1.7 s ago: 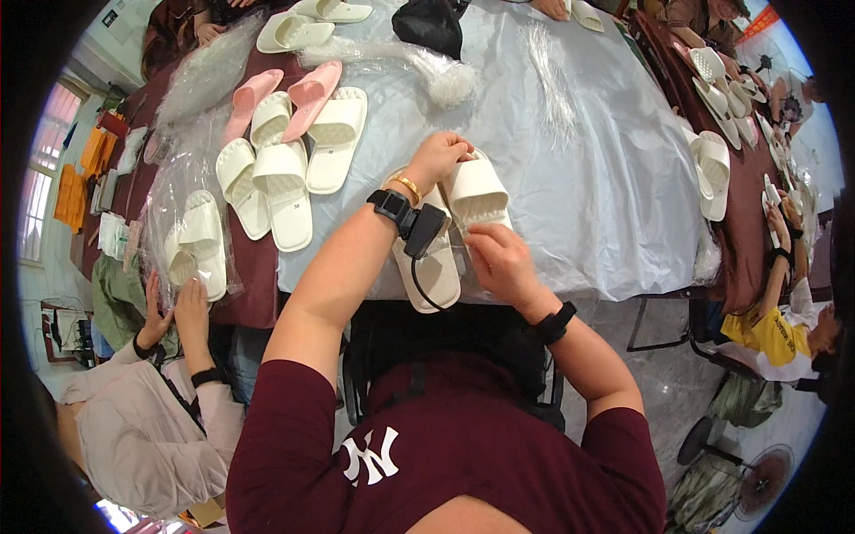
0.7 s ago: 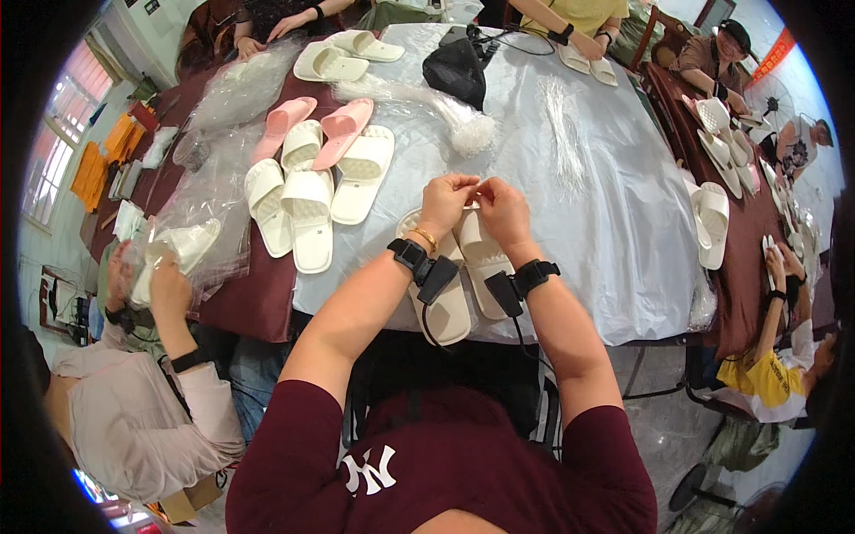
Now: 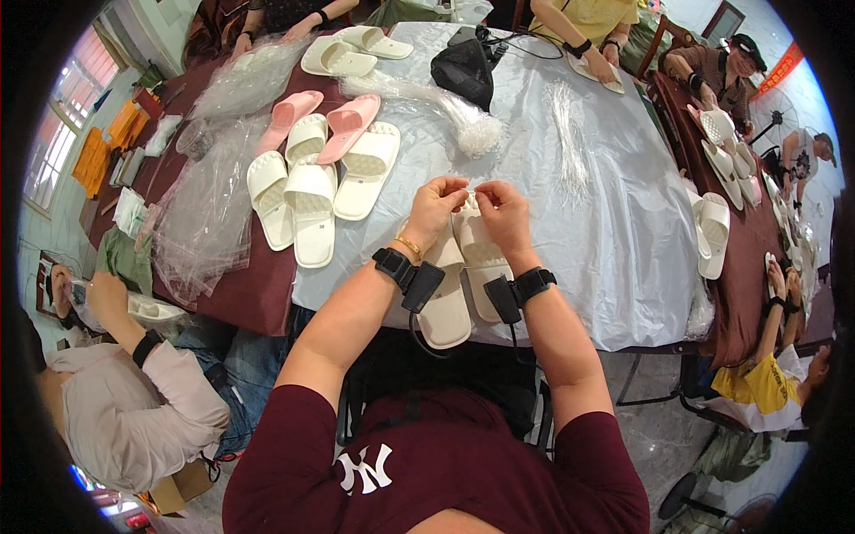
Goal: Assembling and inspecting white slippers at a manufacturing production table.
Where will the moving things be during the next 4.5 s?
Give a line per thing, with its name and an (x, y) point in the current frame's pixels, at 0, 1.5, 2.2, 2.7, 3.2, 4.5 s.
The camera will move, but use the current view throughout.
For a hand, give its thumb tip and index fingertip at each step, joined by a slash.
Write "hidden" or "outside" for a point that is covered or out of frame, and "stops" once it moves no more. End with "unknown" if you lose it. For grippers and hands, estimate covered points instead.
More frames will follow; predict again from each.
white slipper: (441, 294) (441, 294) (441, 294) (437, 281) (408, 245) (281, 146)
white slipper: (482, 260) (482, 260) (482, 260) (482, 260) (456, 267) (333, 160)
thin clear plastic tie: (470, 188) (463, 196) (454, 202) hidden hidden hidden
left hand: (463, 191)/(469, 184) (456, 198)/(457, 199) (451, 202)/(447, 198) (458, 246)/(441, 244) (448, 259)/(431, 260) (362, 247)/(361, 231)
right hand: (481, 195)/(480, 191) (470, 200)/(470, 199) (463, 207)/(463, 203) (513, 199)/(518, 186) (492, 257)/(495, 241) (707, 264)/(704, 270)

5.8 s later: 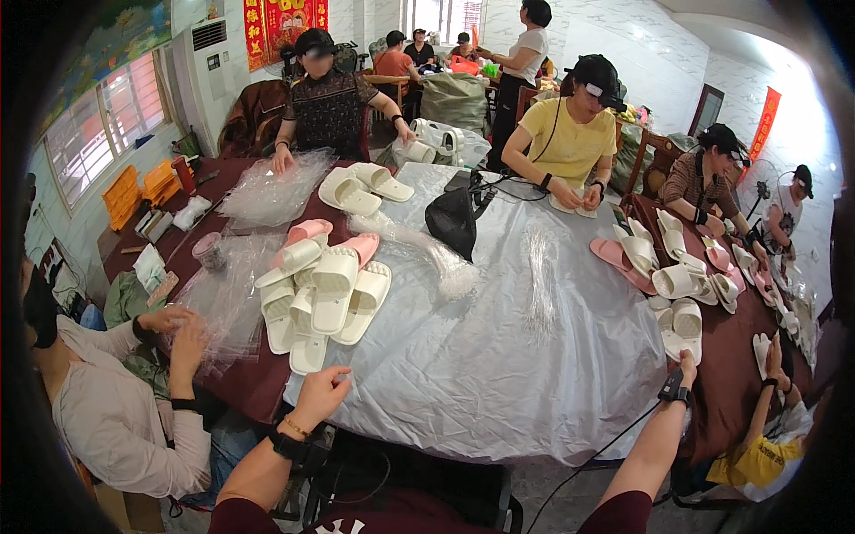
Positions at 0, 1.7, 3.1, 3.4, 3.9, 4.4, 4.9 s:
white slipper: (664, 327) (407, 386) (401, 372) stops
white slipper: (685, 330) (457, 391) (453, 375) stops
large wrapped bundle of plastic ties: (425, 246) (425, 246) (425, 246) (425, 246) (425, 246) (425, 252) (445, 263)
small bunch of clear plastic ties: (541, 276) (541, 276) (526, 319) (524, 315) (529, 254) stops
left hand: (348, 382)/(347, 371) (392, 383)/(391, 353) (516, 375)/(512, 385) (515, 388)/(509, 397) (465, 407)/(464, 409) (444, 416)/(447, 414) (478, 330)/(479, 311)
right hand: (684, 349)/(679, 353) (484, 426)/(483, 431) (516, 384)/(521, 396) (520, 359)/(532, 364) (493, 282)/(506, 273) (472, 304)/(482, 284) (504, 312)/(511, 311)

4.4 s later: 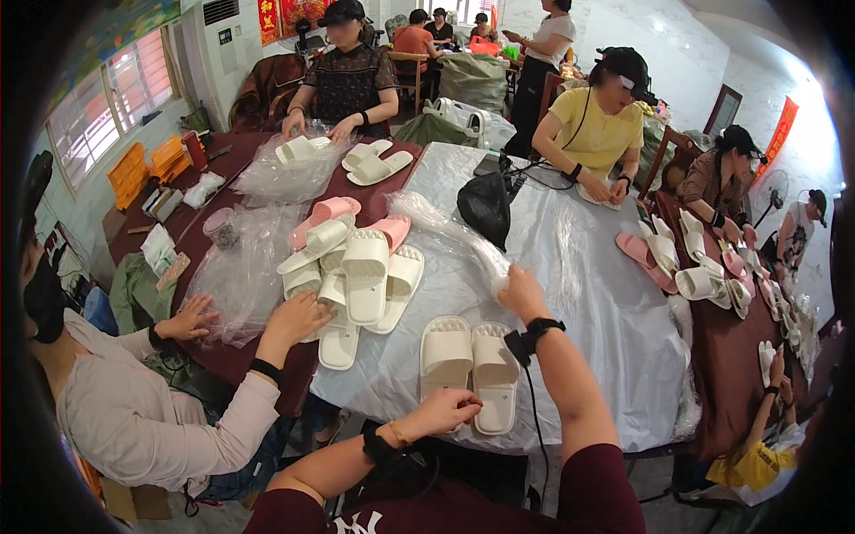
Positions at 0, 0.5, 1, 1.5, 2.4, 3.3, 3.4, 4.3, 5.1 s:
white slipper: (445, 360) (445, 360) (445, 360) (445, 360) (445, 360) (445, 365) (446, 366) (448, 386) (448, 386)
large wrapped bundle of plastic ties: (457, 238) (477, 250) (477, 246) stops
thin clear plastic tie: hidden hidden hidden hidden (545, 384) hidden hidden (493, 372) (498, 335)
left hand: (479, 407)/(480, 405) (515, 321)/(515, 302) (500, 312)/(514, 286) (508, 310)/(516, 281) (534, 388)/(533, 391) (427, 316)/(424, 312) (439, 313)/(431, 315) (485, 314)/(482, 317) (497, 329)/(493, 331)
right hand: (503, 293)/(513, 273) (534, 302)/(541, 301) (530, 307)/(532, 306) (606, 382)/(605, 382) (554, 385)/(552, 377) (459, 366)/(465, 375) (459, 363)/(466, 372) (512, 416)/(511, 412) (488, 381)/(490, 367)

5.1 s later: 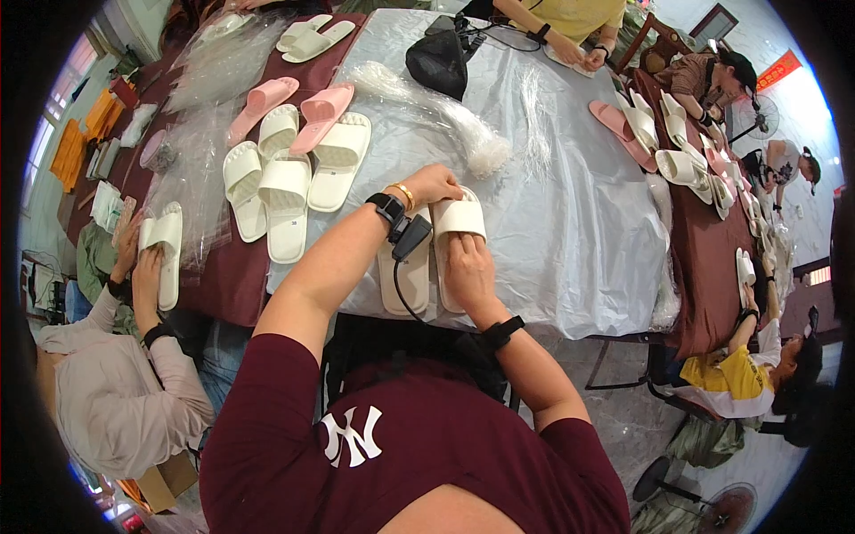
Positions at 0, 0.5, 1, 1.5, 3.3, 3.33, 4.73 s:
white slipper: (460, 244) (456, 253) (456, 253) (456, 253) (464, 253) (465, 251) (365, 118)
left hand: (459, 195)/(455, 197) (452, 178)/(453, 182) (446, 189)/(450, 189) (442, 191)/(447, 189) (446, 184)/(445, 183) (446, 178)/(445, 178) (278, 207)/(277, 196)
right hand: (454, 253)/(454, 237) (462, 197)/(464, 187) (455, 194)/(454, 188) (456, 194)/(455, 191) (484, 205)/(481, 199) (490, 208)/(487, 202) (685, 240)/(694, 247)

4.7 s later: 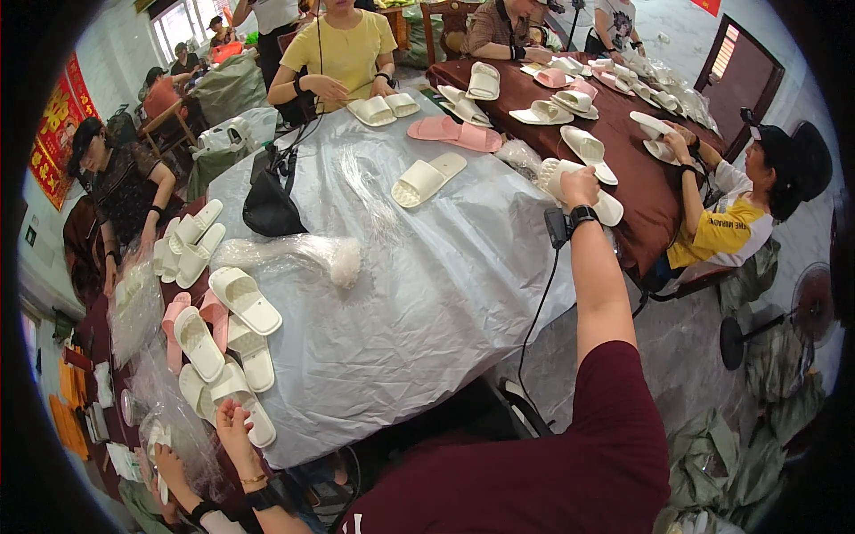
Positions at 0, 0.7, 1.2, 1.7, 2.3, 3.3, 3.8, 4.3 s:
white slipper: (583, 192) (537, 155) (308, 408) (325, 413) (316, 399) (316, 411) stops
white slipper: hidden (497, 240) (341, 390) (341, 379) (364, 352) (364, 362) stops
left hand: (236, 408)/(230, 400) (304, 392)/(303, 379) (268, 392)/(292, 368) (310, 385)/(296, 376) (291, 367)/(288, 360) (354, 296)/(350, 267) (367, 304)/(364, 265) (378, 309)/(378, 276)
right hand: (568, 174)/(583, 171) (589, 137)/(573, 118) (344, 418)/(322, 400) (361, 357)/(355, 336) (397, 320)/(405, 317) (365, 269)/(372, 268) (494, 305)/(495, 310) (537, 298)/(538, 301)

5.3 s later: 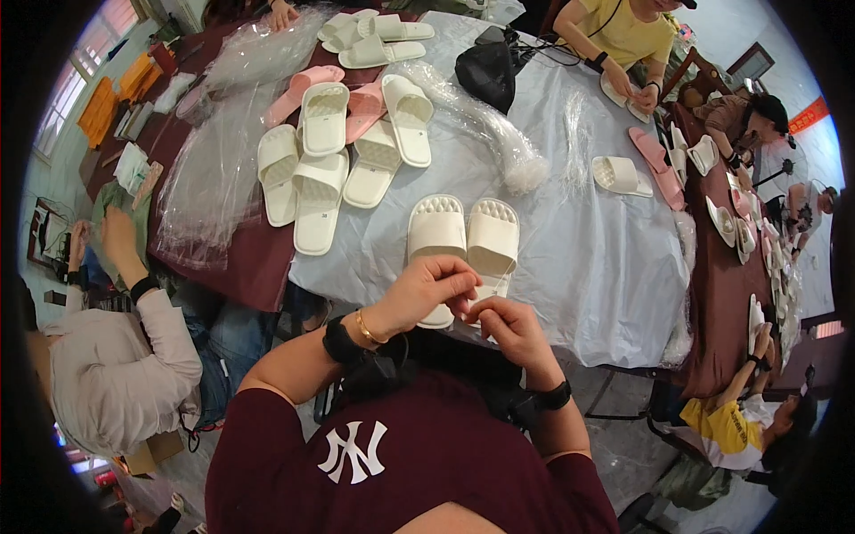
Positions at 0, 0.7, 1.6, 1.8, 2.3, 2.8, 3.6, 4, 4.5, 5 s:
white slipper: (434, 247) (435, 258) (440, 271) stops
white slipper: (490, 251) (490, 251) (490, 251) (490, 251) (490, 258) (490, 263) (484, 273) stops
thin clear plastic tie: (476, 302) (441, 275) (493, 288) (465, 269) (468, 265) (478, 242) (493, 204) (492, 201) (489, 202) (489, 208)
left hand: (470, 279)/(478, 284) (407, 209)/(404, 207) (452, 176)/(447, 178) (483, 197)/(479, 194) (501, 204)/(493, 208) (508, 220)/(502, 222) (487, 210)/(491, 209) (483, 200)/(488, 193) (483, 200)/(485, 199) (482, 205)/(483, 206)
right hand: (486, 313)/(474, 311) (451, 269)/(455, 280) (506, 301)/(505, 293) (467, 320)/(463, 311) (486, 277)/(483, 268) (483, 280)/(481, 268) (498, 211)/(493, 206) (502, 209)/(499, 206) (496, 210)/(495, 207) (496, 215)/(495, 213)

